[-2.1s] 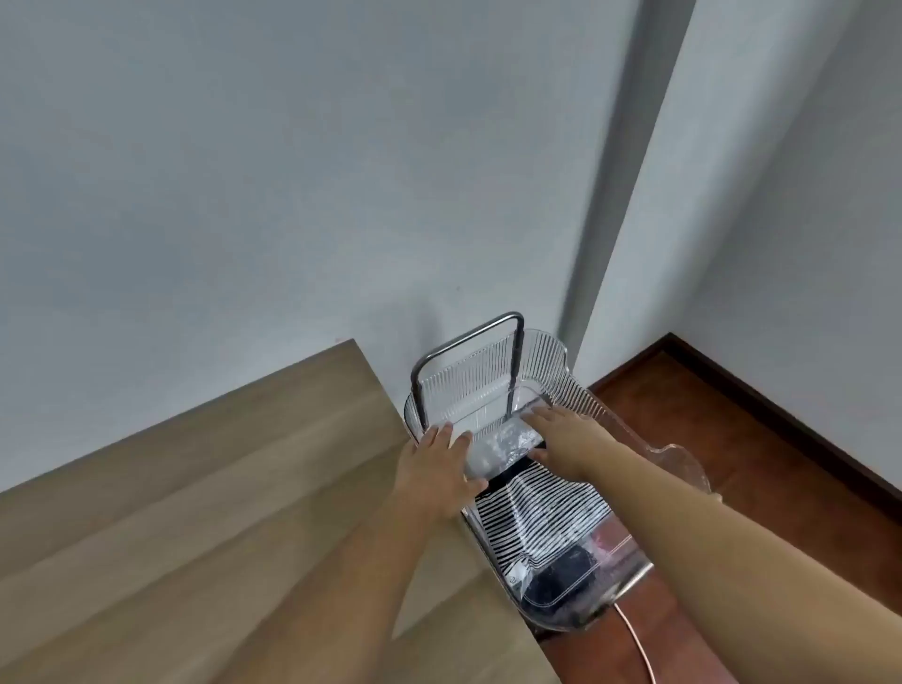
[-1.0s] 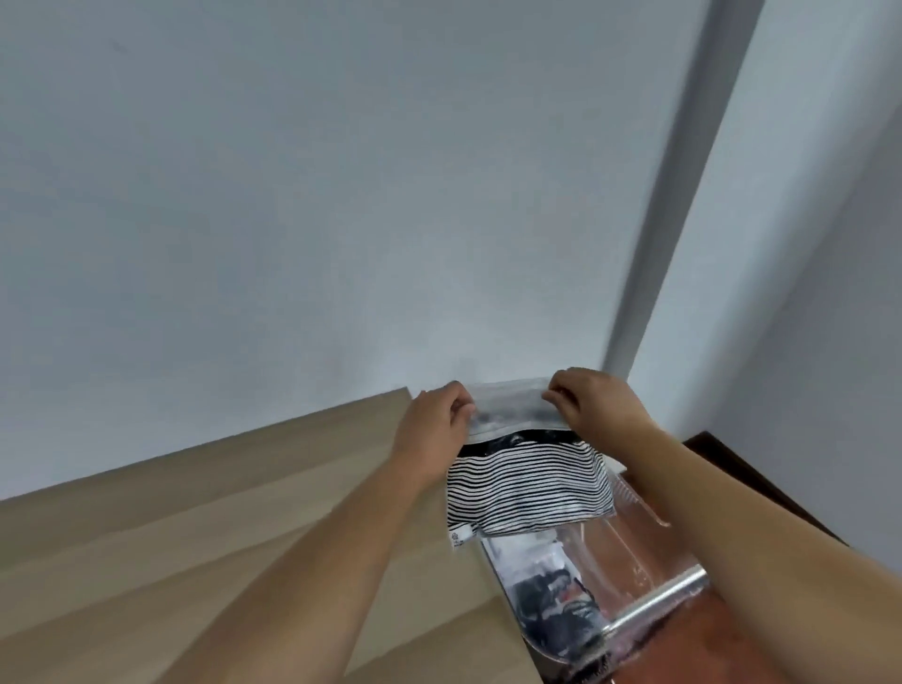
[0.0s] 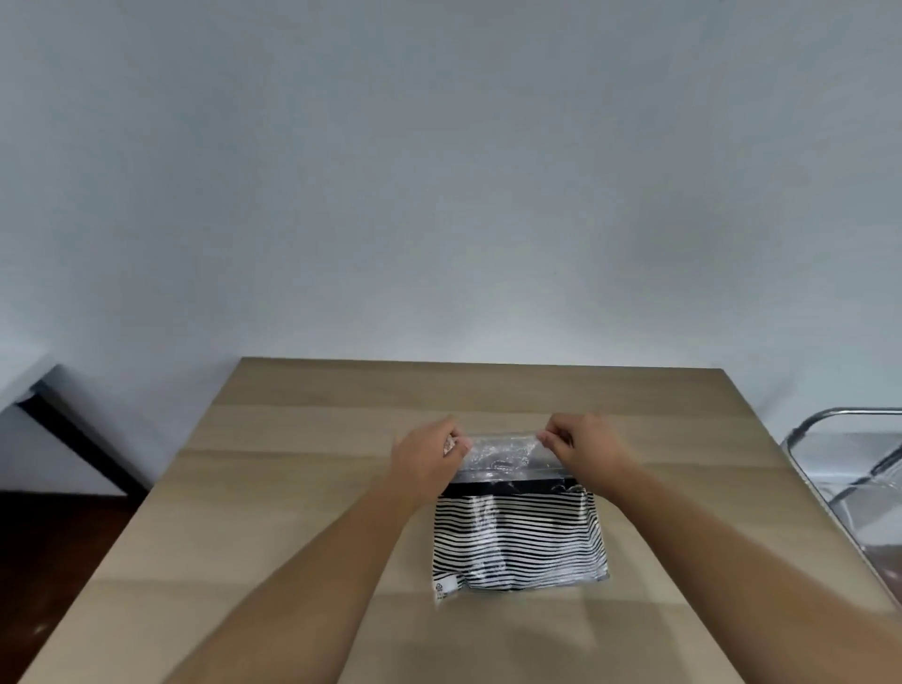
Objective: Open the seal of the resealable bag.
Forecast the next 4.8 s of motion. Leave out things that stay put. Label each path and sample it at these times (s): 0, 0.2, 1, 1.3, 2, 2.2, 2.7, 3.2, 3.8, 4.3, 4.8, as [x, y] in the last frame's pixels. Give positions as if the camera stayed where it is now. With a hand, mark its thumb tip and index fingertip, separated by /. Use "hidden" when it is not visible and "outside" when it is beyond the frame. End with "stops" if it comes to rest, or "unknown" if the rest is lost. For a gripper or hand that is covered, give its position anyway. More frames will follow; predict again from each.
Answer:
clear resealable bag with black stripes and white pads inside: [516, 516] [523, 534] [544, 555] [545, 558] [560, 560] [571, 561] [573, 564] [595, 542] [607, 513] [610, 514] [621, 508]
left hand: [466, 436]/[459, 447] [474, 455]/[466, 454] [516, 488]/[513, 480] [523, 482]/[521, 472] [526, 454]/[542, 479] [519, 465]/[534, 481] [559, 454]/[565, 475] [552, 448]/[553, 467] [564, 428]/[567, 447] [577, 416]/[591, 430] [548, 415]/[556, 430]
right hand: [540, 434]/[553, 451] [541, 442]/[548, 459] [568, 512]/[571, 483] [564, 489]/[570, 483] [585, 469]/[580, 461] [582, 453]/[578, 475] [590, 481]/[583, 476] [597, 455]/[593, 452] [602, 422]/[596, 433] [607, 433]/[599, 421] [629, 408]/[636, 429]

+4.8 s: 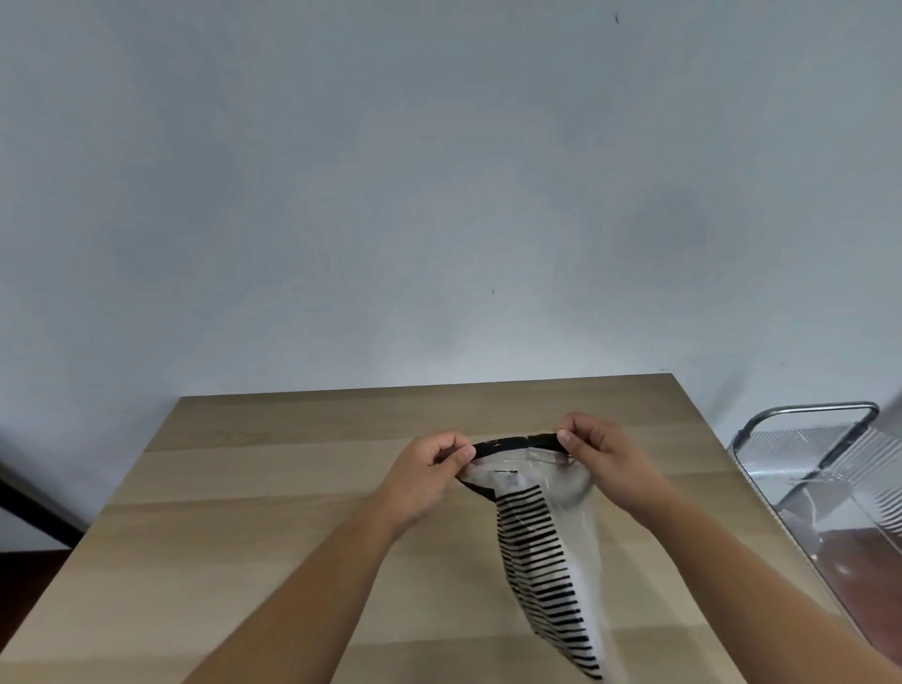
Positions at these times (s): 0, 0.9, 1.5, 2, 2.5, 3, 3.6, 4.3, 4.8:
clear resealable bag with black stripes and white pads inside: [547, 543] [540, 538] [520, 546] [537, 539] [526, 526] [526, 530] [549, 526] [556, 546] [559, 549]
left hand: [474, 447]/[480, 464] [479, 425]/[485, 441] [516, 447]/[516, 466] [514, 429]/[518, 449] [487, 445]/[485, 466] [532, 449]/[520, 465] [496, 442]/[492, 461] [539, 458]/[528, 471] [532, 456]/[528, 473]
right hand: [556, 434]/[561, 456] [556, 437]/[551, 426] [536, 430]/[534, 448] [577, 437]/[580, 415] [574, 424]/[574, 450] [553, 437]/[547, 452] [587, 447]/[578, 433] [558, 438]/[545, 449] [579, 460]/[557, 444]

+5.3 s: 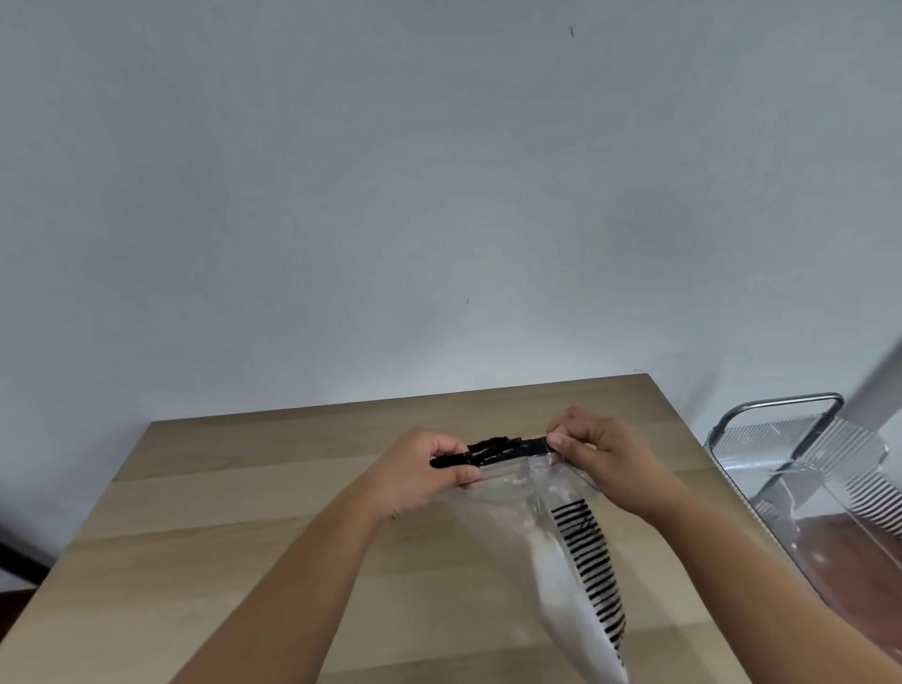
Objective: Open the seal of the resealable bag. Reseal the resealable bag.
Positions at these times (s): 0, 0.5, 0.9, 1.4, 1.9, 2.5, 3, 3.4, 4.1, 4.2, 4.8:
clear resealable bag with black stripes and white pads inside: [561, 547] [550, 542] [532, 555] [522, 522] [530, 502] [520, 502] [517, 500] [514, 486] [515, 467] [516, 466] [501, 474]
left hand: [484, 471]/[475, 482] [489, 434]/[495, 446] [492, 436]/[498, 445] [508, 471]/[504, 475] [475, 479]/[475, 485] [443, 462]/[427, 438] [515, 501]/[500, 487] [489, 484]/[484, 488] [497, 446]/[480, 429] [502, 457]/[488, 454] [467, 435]/[487, 436]
right hand: [544, 437]/[550, 466] [535, 454]/[536, 465] [519, 448]/[539, 474] [535, 414]/[534, 444] [554, 390]/[557, 413] [547, 437]/[543, 443] [517, 419]/[502, 433] [529, 392]/[527, 405] [536, 376]/[522, 395] [534, 371]/[520, 395] [516, 423]/[533, 423]

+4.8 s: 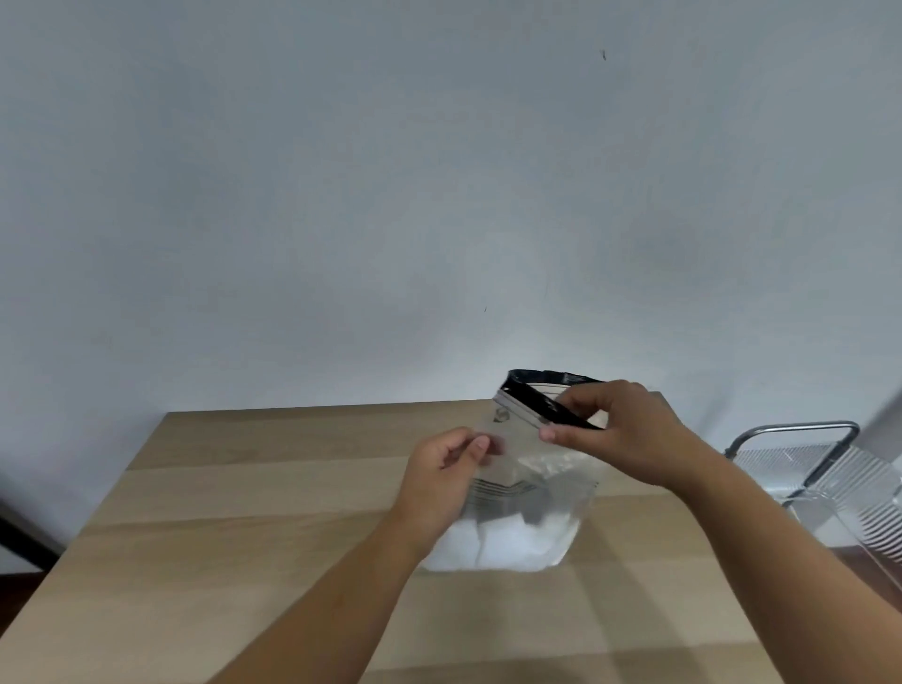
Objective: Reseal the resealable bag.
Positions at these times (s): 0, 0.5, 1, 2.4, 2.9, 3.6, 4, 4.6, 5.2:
clear resealable bag with black stripes and white pads inside: [519, 482] [509, 513] [513, 537] [523, 550] [518, 547] [509, 537] [498, 527] [480, 519] [461, 505]
left hand: [484, 442]/[505, 444] [427, 446]/[440, 441] [437, 451]/[445, 447] [470, 452]/[474, 451] [464, 448]/[466, 459] [444, 444]/[446, 452] [425, 440]/[428, 445] [400, 435]/[402, 444] [367, 430]/[367, 436]
right hand: [537, 432]/[553, 433] [539, 435]/[571, 453] [526, 457]/[540, 461] [485, 467]/[506, 475] [491, 479]/[515, 481] [505, 474]/[542, 473] [516, 471]/[544, 471] [519, 470]/[557, 467] [535, 460]/[577, 462]

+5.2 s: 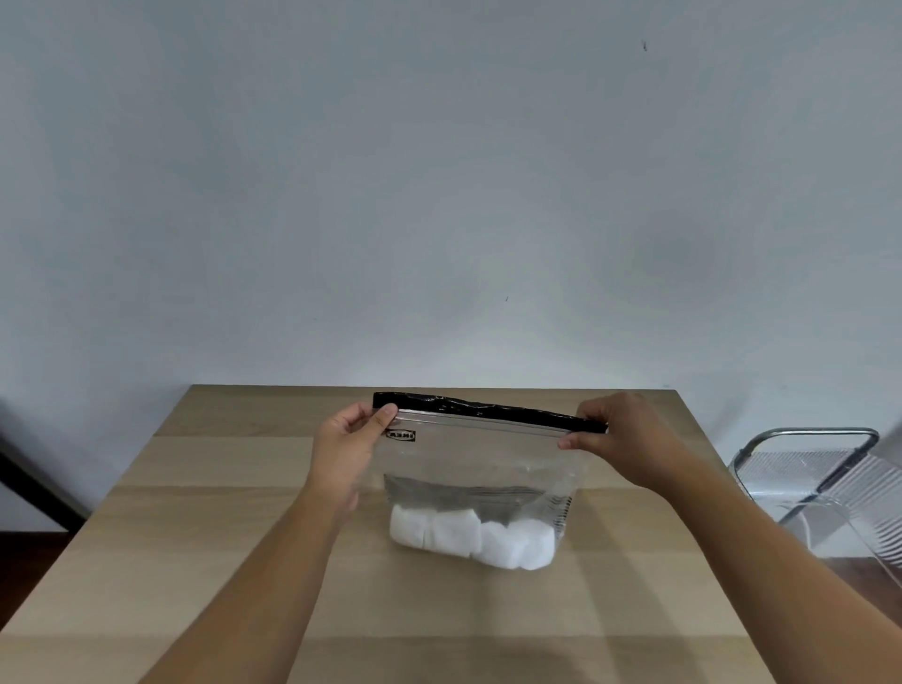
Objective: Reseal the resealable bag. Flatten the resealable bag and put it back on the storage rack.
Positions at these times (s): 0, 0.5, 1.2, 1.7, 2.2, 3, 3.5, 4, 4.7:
clear resealable bag with black stripes and white pads inside: [481, 482] [489, 479] [481, 469] [501, 477] [482, 473] [476, 470] [476, 484] [479, 577] [474, 571]
left hand: [392, 407]/[392, 412] [464, 414]/[461, 408] [398, 400]/[397, 394] [494, 418]/[484, 413] [409, 410]/[402, 404] [395, 422]/[399, 416] [402, 499]/[407, 496] [403, 554]/[382, 531] [456, 533]/[442, 493]
right hand: [555, 444]/[597, 447] [509, 442]/[509, 409] [585, 436]/[593, 438] [511, 422]/[510, 397] [571, 435]/[581, 438] [547, 457]/[542, 457] [551, 494]/[547, 507] [548, 546]/[555, 539] [468, 537]/[476, 493]

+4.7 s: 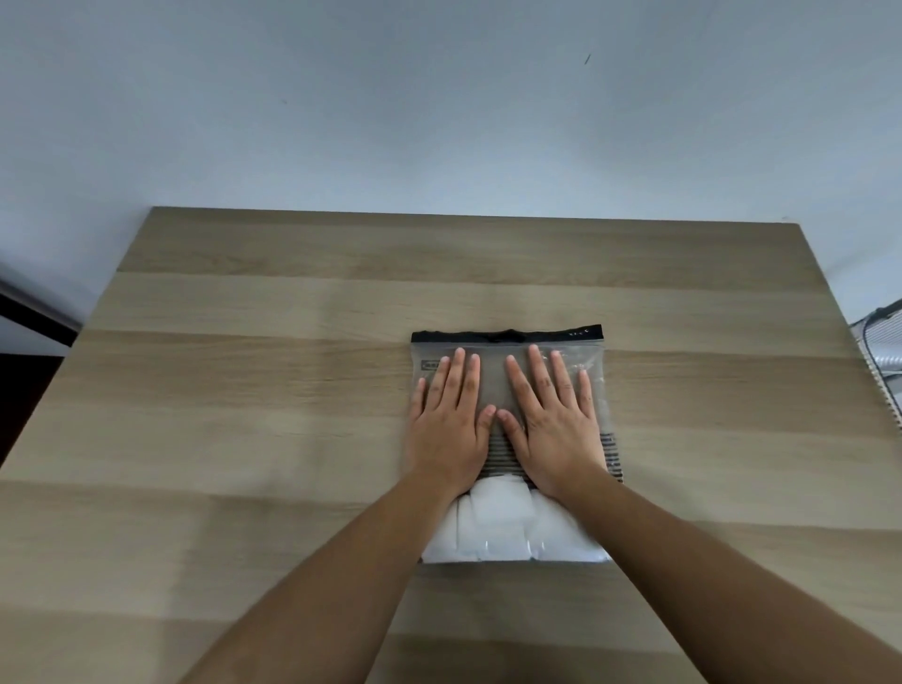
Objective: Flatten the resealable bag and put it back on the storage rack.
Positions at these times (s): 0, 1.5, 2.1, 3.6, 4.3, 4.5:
left hand: [487, 402]/[471, 353] [472, 444]/[445, 389] [472, 515]/[453, 452] [430, 415]/[417, 368] [476, 389]/[462, 343] [473, 389]/[456, 340]
right hand: [503, 407]/[515, 355] [558, 422]/[567, 378] [523, 515]/[538, 450] [579, 412]/[594, 365] [494, 387]/[497, 342] [503, 387]/[511, 340]

